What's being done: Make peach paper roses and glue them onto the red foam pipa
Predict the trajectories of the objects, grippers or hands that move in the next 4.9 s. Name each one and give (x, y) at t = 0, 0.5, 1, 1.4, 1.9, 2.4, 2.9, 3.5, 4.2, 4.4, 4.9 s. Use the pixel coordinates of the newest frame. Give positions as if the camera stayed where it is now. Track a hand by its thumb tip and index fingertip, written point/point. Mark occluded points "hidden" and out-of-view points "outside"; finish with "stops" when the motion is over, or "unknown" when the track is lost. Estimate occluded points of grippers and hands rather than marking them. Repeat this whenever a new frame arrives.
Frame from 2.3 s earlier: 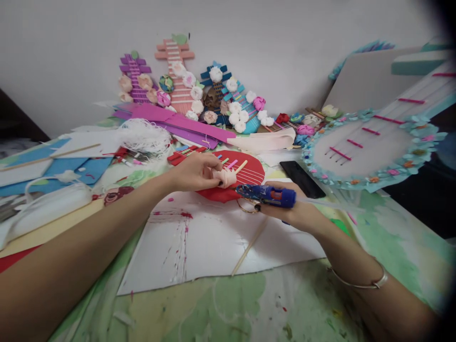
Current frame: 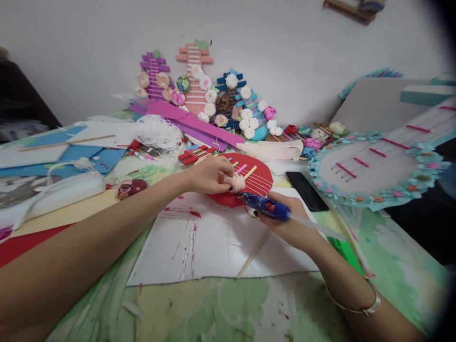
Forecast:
blue hot glue gun: (267, 206) (276, 203) (296, 194) (303, 191) stops
left hand: (228, 185)/(231, 183) (226, 197)/(235, 182) (226, 203)/(237, 185) (226, 201)/(234, 188) (226, 201)/(234, 189) (226, 200)/(233, 190) (226, 200)/(236, 189) (225, 201)/(235, 190) (234, 198)/(240, 180) (235, 187)/(242, 174) (222, 164)/(227, 151)
right hand: (256, 212)/(257, 208) (271, 212)/(267, 206) (286, 201)/(291, 202) (290, 199)/(298, 201) (290, 199)/(298, 200) (290, 199)/(301, 203) (290, 199)/(299, 201) (290, 198)/(301, 202) (290, 199)/(301, 202) (290, 199)/(301, 203) (288, 197)/(296, 199)

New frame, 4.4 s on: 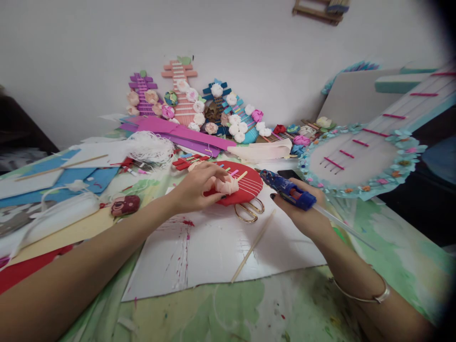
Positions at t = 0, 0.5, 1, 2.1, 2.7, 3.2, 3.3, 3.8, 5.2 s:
red foam pipa with peach roses: (232, 181) (232, 181) (225, 181) hidden (219, 224) stops
blue hot glue gun: (289, 190) (288, 188) (286, 187) (310, 174) (268, 197) (237, 202) (241, 201) (243, 208) (244, 198)
left hand: (223, 192)/(228, 179) (207, 172)/(210, 159) (189, 175)/(186, 186) unknown
right hand: (276, 198)/(287, 201) (274, 196)/(282, 197) (270, 194)/(275, 193) (289, 178)/(297, 184) (256, 203)/(257, 199) (226, 210)/(228, 209) (228, 211)/(228, 210) (228, 214)/(230, 214) (229, 207)/(221, 195)

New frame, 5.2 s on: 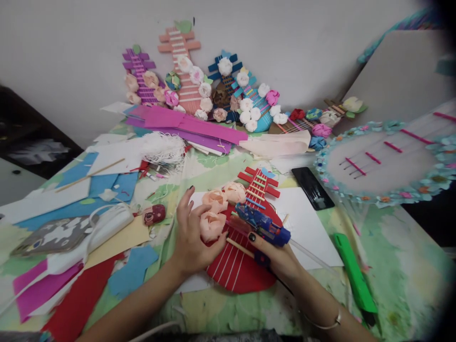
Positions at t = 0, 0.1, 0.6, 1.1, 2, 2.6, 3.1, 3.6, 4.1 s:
blue hot glue gun: (264, 225) (272, 223) (280, 243) (264, 257) (252, 261) (251, 261) (251, 260) (252, 262) (262, 269)
left hand: (221, 229)/(213, 210) (221, 230)/(213, 216) (210, 234)/(212, 224) (207, 235)/(209, 227) (208, 230)/(210, 231) (208, 230)/(210, 231) (208, 229)/(209, 230) (208, 230)/(210, 231) (209, 234)/(212, 234)
right hand: (251, 236)/(242, 217) (257, 231)/(248, 217) (260, 245)/(255, 230) (246, 256)/(244, 248) (240, 249)/(232, 240) (238, 248)/(231, 234) (238, 247)/(232, 237) (239, 247)/(233, 239) (245, 255)/(236, 238)

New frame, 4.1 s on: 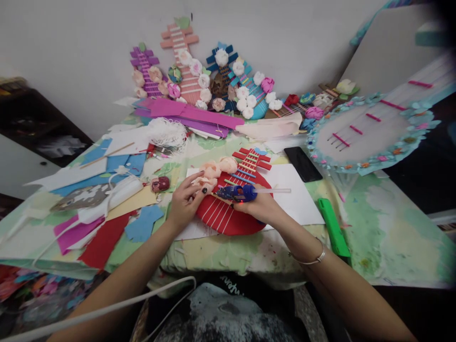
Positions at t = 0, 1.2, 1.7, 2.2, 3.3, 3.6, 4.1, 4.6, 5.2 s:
blue hot glue gun: (238, 193) hidden hidden (369, 228) stops
left hand: (204, 189)/(207, 193) (206, 204)/(206, 182) (201, 199)/(197, 180) (197, 199)/(206, 185) (198, 192)/(203, 185) (196, 190)/(199, 190) (196, 193)/(190, 171) (195, 192)/(194, 185) (194, 190)/(195, 186)

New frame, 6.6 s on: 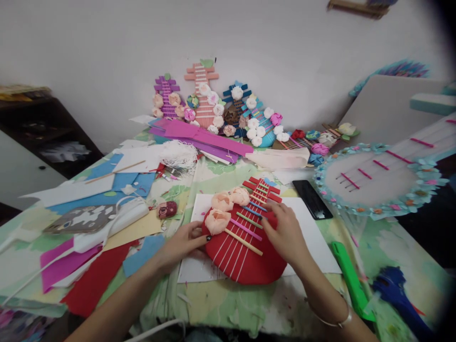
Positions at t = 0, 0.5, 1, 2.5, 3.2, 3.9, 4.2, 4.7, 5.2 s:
red foam pipa with peach roses: (245, 236) (253, 184) (280, 149) (268, 152) (265, 160) (264, 159) stops
left hand: (212, 235)/(214, 227) (220, 195)/(220, 183) (219, 140)/(231, 145) (211, 144)/(219, 137) (222, 149)/(224, 146) (224, 149)/(222, 149) (225, 149)/(223, 148) stops
right hand: (265, 217)/(262, 207) (301, 186)/(304, 173) (318, 156)/(317, 147) (352, 134)/(338, 113) (240, 138)/(240, 143) (233, 120)/(252, 148) stops

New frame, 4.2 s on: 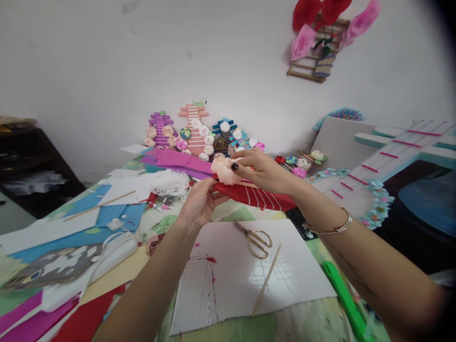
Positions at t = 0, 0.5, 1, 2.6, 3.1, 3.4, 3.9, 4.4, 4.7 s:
red foam pipa with peach roses: (254, 192) (251, 191) (252, 191) (197, 167) (200, 171) (205, 172) (228, 175) (251, 240) (243, 259)
blue hot glue gun: (382, 298) (382, 298) (382, 298) (382, 298) (363, 273) (348, 254) (318, 215) (304, 206) (274, 211)
left hand: (220, 182)/(218, 182) (217, 181)/(216, 180) (217, 181)/(218, 179) (222, 183)/(216, 179) (221, 185)/(214, 185) (221, 185)/(219, 184) (227, 191)/(227, 185) (219, 222)/(227, 214) (217, 232)/(222, 226)

